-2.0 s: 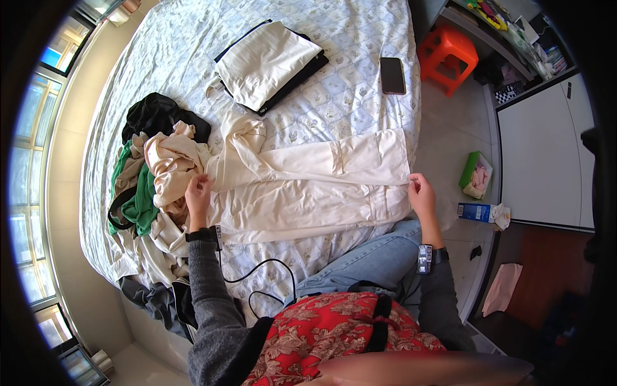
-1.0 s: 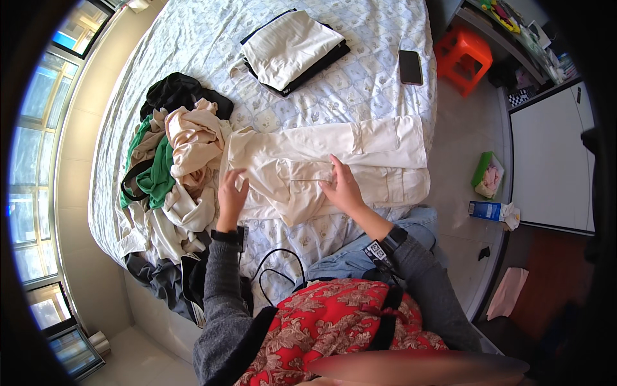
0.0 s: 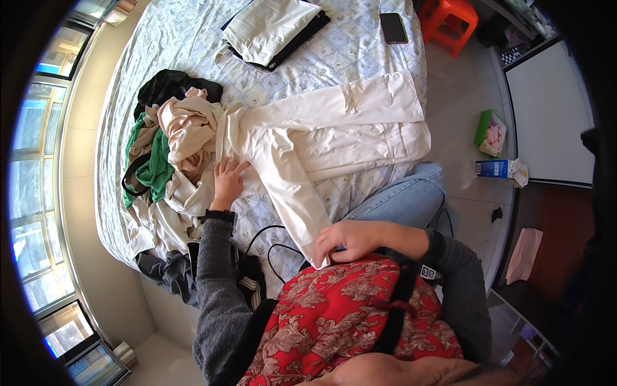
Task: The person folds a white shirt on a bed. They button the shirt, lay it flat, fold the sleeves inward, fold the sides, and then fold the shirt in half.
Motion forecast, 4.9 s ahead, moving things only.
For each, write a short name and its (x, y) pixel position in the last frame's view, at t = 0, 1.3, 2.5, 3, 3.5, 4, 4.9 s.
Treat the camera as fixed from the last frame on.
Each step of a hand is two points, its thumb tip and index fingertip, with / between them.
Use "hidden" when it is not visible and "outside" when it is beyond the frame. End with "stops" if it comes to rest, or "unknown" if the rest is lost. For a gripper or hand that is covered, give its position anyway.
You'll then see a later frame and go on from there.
left hand: (239, 175)/(246, 161) (242, 136)/(235, 140) (229, 125)/(225, 125) (235, 122)/(234, 114) (237, 116)/(228, 120) (237, 106)/(229, 104) (401, 133)/(393, 114)
right hand: (334, 256)/(320, 261) (384, 116)/(388, 112) (312, 171)/(315, 176) (369, 134)/(368, 128) (370, 127)/(373, 107) (410, 122)/(416, 109) (423, 120)/(412, 122)

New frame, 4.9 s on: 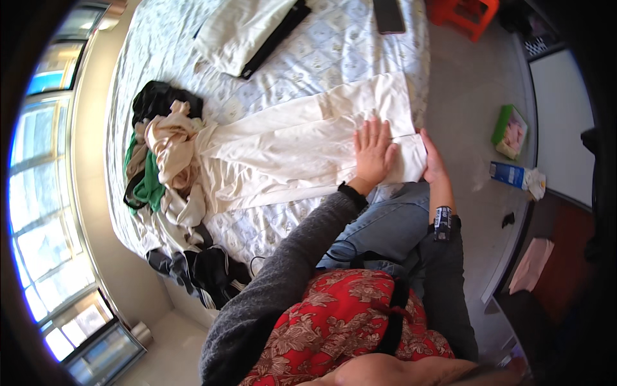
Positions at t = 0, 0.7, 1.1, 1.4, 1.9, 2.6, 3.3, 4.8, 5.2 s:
white button-up shirt: (310, 147) (301, 150) (303, 148) (303, 146) (301, 148) (302, 148) (300, 150) (304, 165) (299, 145)
left hand: (392, 145)/(385, 122) (257, 187)/(253, 180) (232, 192)/(222, 183) (228, 190)/(225, 185) (234, 179)/(226, 172) (241, 199)/(240, 195) (266, 204)/(257, 190) (258, 232)/(259, 220) (226, 188)/(227, 183)
right hand: (421, 130)/(409, 130) (427, 126)/(431, 116) (399, 161)/(400, 152) (387, 158)/(391, 144) (368, 162)/(368, 150) (377, 160)/(391, 141) (381, 173)/(397, 163) (391, 200)/(387, 191) (384, 164)/(377, 149)

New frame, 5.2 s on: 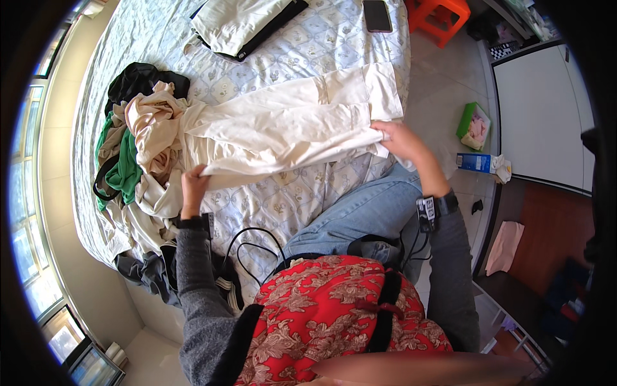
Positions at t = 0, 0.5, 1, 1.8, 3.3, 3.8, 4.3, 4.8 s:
white button-up shirt: (291, 125) (287, 125) (286, 125) (289, 124) (348, 115) (350, 116) (347, 114) (277, 125)
left hand: (208, 174)/(209, 169) (189, 169)/(192, 167) (200, 176)/(203, 179) (186, 162)/(192, 167) (377, 81)/(371, 75) (380, 78)/(372, 76) (380, 78)/(382, 82) (264, 92)/(269, 96)
right hand: (375, 141)/(369, 127) (372, 114)/(375, 93) (386, 103)/(389, 94) (383, 127)/(388, 112) (384, 130)/(377, 130) (386, 124)/(376, 121) (390, 124)/(378, 112) (290, 159)/(280, 130)

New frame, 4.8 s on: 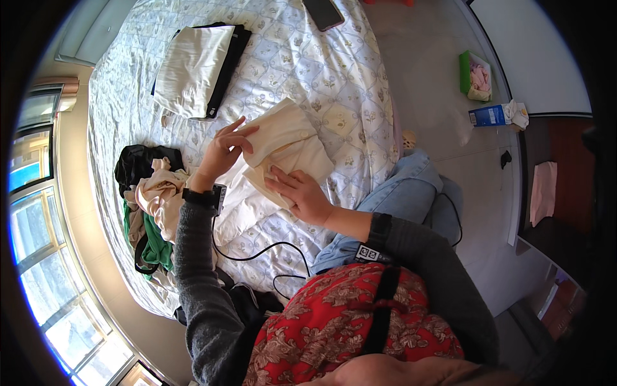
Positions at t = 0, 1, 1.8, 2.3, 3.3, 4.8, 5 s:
white button-up shirt: (265, 174) (251, 180) (285, 166) (290, 166) (288, 163) (284, 169) (275, 173)
left hand: (241, 146)/(247, 150) (287, 180)/(271, 164) (329, 137)/(321, 122) (358, 199)/(362, 176) (356, 153)/(356, 131) (319, 156)/(305, 138) (309, 170)/(296, 151)
right hand: (289, 199)/(268, 181) (294, 144)/(303, 132) (347, 111)/(348, 105) (329, 113)/(329, 113) (363, 176)/(372, 176) (353, 152)/(353, 135) (329, 164)/(328, 133)

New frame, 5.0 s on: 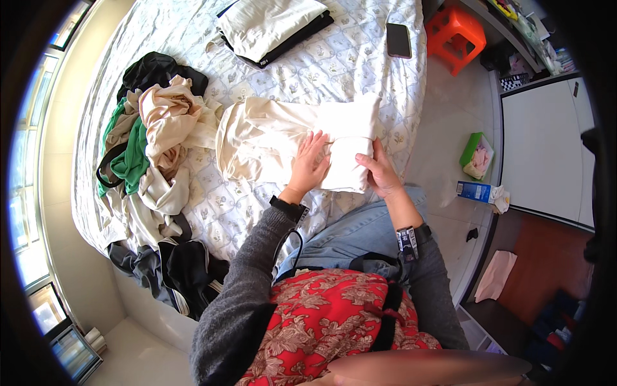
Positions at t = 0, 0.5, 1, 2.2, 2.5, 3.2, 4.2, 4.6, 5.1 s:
white button-up shirt: (297, 143) (261, 139) (257, 144) (345, 143) (343, 142) (344, 149) (355, 151) (354, 151) (344, 147)
left hand: (327, 156)/(323, 135) (239, 159)/(257, 144) (244, 165)/(268, 152) (295, 155)/(309, 155) (311, 166)/(311, 160) (320, 124)/(321, 130) (376, 119)/(389, 117) (381, 118)/(388, 114) (325, 103)/(322, 102)
right hand: (358, 155)/(361, 132) (230, 151)/(243, 123) (278, 144)/(279, 140) (373, 177)/(383, 162) (370, 167)/(374, 158) (373, 125)/(379, 124) (393, 131)/(380, 126) (382, 141)/(375, 140) (379, 125)/(384, 114)

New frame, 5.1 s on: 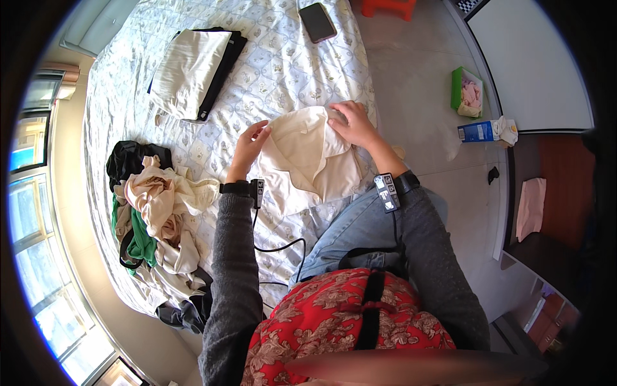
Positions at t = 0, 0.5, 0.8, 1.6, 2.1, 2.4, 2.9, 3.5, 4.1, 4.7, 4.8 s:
white button-up shirt: (307, 159) (306, 161) (305, 158) (305, 158) (308, 157) (309, 153) (183, 75) (189, 70) (182, 75) stops
cream knit garment: (198, 194) (198, 194) (198, 194) (198, 194) (198, 194) (198, 194) (198, 194) (198, 194) (198, 194) (253, 198) (276, 196)
left hand: (268, 128)/(269, 126) (268, 127)/(258, 126) (296, 184)/(296, 174) (272, 179)/(254, 174) (282, 170)/(292, 171) (289, 167)/(299, 164) (170, 105)/(180, 91) (193, 113)/(199, 110) (191, 199)/(185, 199) (347, 221)/(346, 211) (376, 247)/(378, 239)
right hand: (331, 122)/(333, 107) (327, 116)/(335, 104) (320, 178)/(316, 170) (349, 168)/(358, 155) (345, 171)/(344, 166) (348, 166)/(346, 160) (227, 53)/(224, 47) (276, 110)/(278, 121) (333, 153)/(330, 154) (346, 171)/(332, 178) (347, 184)/(341, 182)

